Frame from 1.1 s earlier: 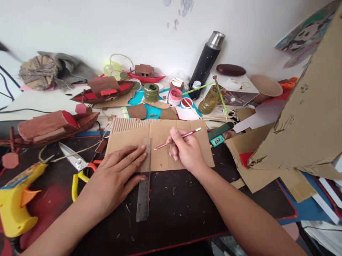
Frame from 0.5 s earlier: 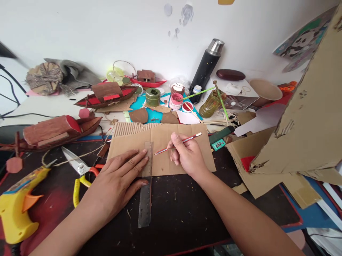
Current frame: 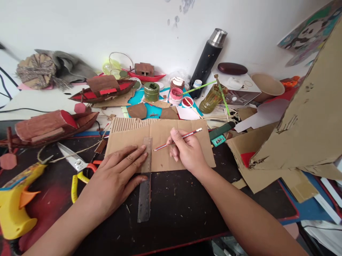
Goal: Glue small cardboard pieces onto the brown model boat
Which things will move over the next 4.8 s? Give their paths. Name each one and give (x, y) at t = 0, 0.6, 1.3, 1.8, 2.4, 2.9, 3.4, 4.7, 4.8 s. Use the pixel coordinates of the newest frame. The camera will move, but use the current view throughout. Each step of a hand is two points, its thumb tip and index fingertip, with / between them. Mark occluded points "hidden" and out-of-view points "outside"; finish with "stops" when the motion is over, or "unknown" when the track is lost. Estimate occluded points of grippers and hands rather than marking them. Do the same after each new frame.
right hand: (170, 126)/(168, 144) (170, 126)/(168, 145) (169, 127)/(168, 145) (171, 125)/(168, 143) (169, 125)/(163, 139) (166, 127)/(162, 140) (167, 126)/(162, 141) (164, 128)/(162, 141) (163, 128)/(162, 141)

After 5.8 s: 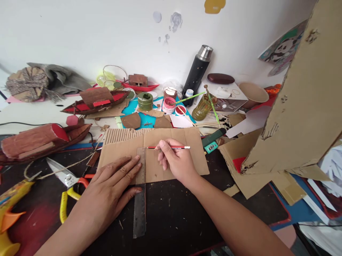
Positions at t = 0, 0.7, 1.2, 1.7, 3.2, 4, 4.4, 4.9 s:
red pencil: (169, 147) (174, 142) (169, 145) (169, 145) (184, 139) (187, 139) (184, 140) (191, 146)
metal ruler: (141, 191) (141, 191) (141, 191) (141, 191) (143, 191) (168, 187) stops
left hand: (140, 188)/(145, 161) (140, 187)/(145, 162) (140, 189)/(145, 162) (140, 188)/(145, 161) (142, 191)/(147, 162) (166, 185)/(170, 161) stops
right hand: (158, 138)/(157, 150) (164, 134)/(160, 146) (158, 138)/(156, 149) (157, 138)/(157, 149) (178, 127)/(172, 141) (183, 126)/(174, 140) (180, 126)/(172, 141) (185, 133)/(178, 147)

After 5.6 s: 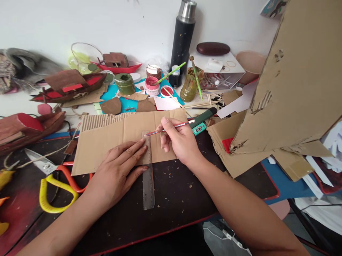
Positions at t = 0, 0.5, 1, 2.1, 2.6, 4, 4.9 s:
red pencil: (169, 128) (171, 129) (176, 124) (172, 126) stops
right hand: (160, 113)/(157, 132) (161, 112)/(159, 133) (166, 108)/(165, 129) (160, 114)/(160, 130) stops

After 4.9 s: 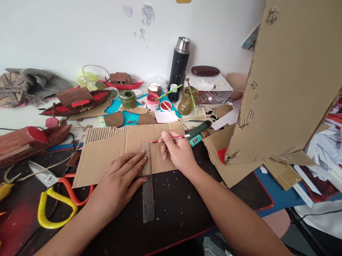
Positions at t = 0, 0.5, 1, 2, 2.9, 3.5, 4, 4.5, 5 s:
red pencil: (171, 139) (179, 132) (178, 133) (178, 134) (178, 135) stops
metal ruler: (148, 181) (148, 181) (155, 181) (161, 180) stops
left hand: (146, 178)/(151, 154) (146, 178)/(151, 155) (154, 179)/(158, 156) (158, 177)/(162, 156) stops
right hand: (159, 129)/(160, 143) (173, 119)/(170, 135) (172, 119)/(169, 135) (172, 120)/(168, 136) (171, 121)/(166, 138) (169, 122)/(166, 139) stops

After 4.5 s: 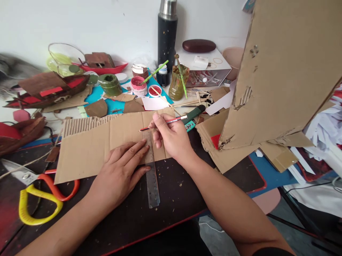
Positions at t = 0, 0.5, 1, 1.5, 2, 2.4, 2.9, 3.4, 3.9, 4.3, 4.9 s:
red pencil: (164, 124) (163, 124) (168, 121) (171, 120) (169, 120) stops
right hand: (149, 107)/(151, 128) (149, 107)/(150, 129) (155, 104)/(155, 125) (161, 102)/(164, 124) (159, 103)/(162, 125) (158, 106)/(161, 126) (157, 106)/(159, 126) stops

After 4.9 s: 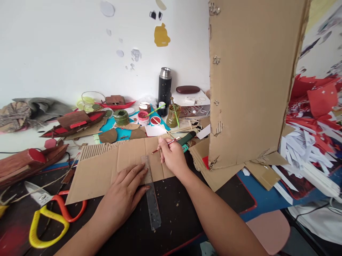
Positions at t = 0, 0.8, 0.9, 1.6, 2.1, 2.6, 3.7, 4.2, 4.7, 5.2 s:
small brown cardboard piece: (138, 134) (138, 134) (138, 134) (138, 134) (138, 133) (136, 127) (133, 145) (137, 147) (135, 151) (128, 147)
left hand: (147, 186)/(149, 170) (147, 186)/(149, 167) (148, 187)/(150, 170) (130, 132)/(126, 128) (131, 133)/(127, 129) (126, 123)/(121, 120) unknown
right hand: (157, 136)/(158, 150) (157, 136)/(158, 150) (158, 136)/(158, 150) (160, 133)/(158, 149) (158, 135)/(156, 150) (158, 135)/(156, 150) (148, 144)/(148, 148) (151, 141)/(152, 148) (147, 145)/(151, 152) (152, 139)/(151, 148)

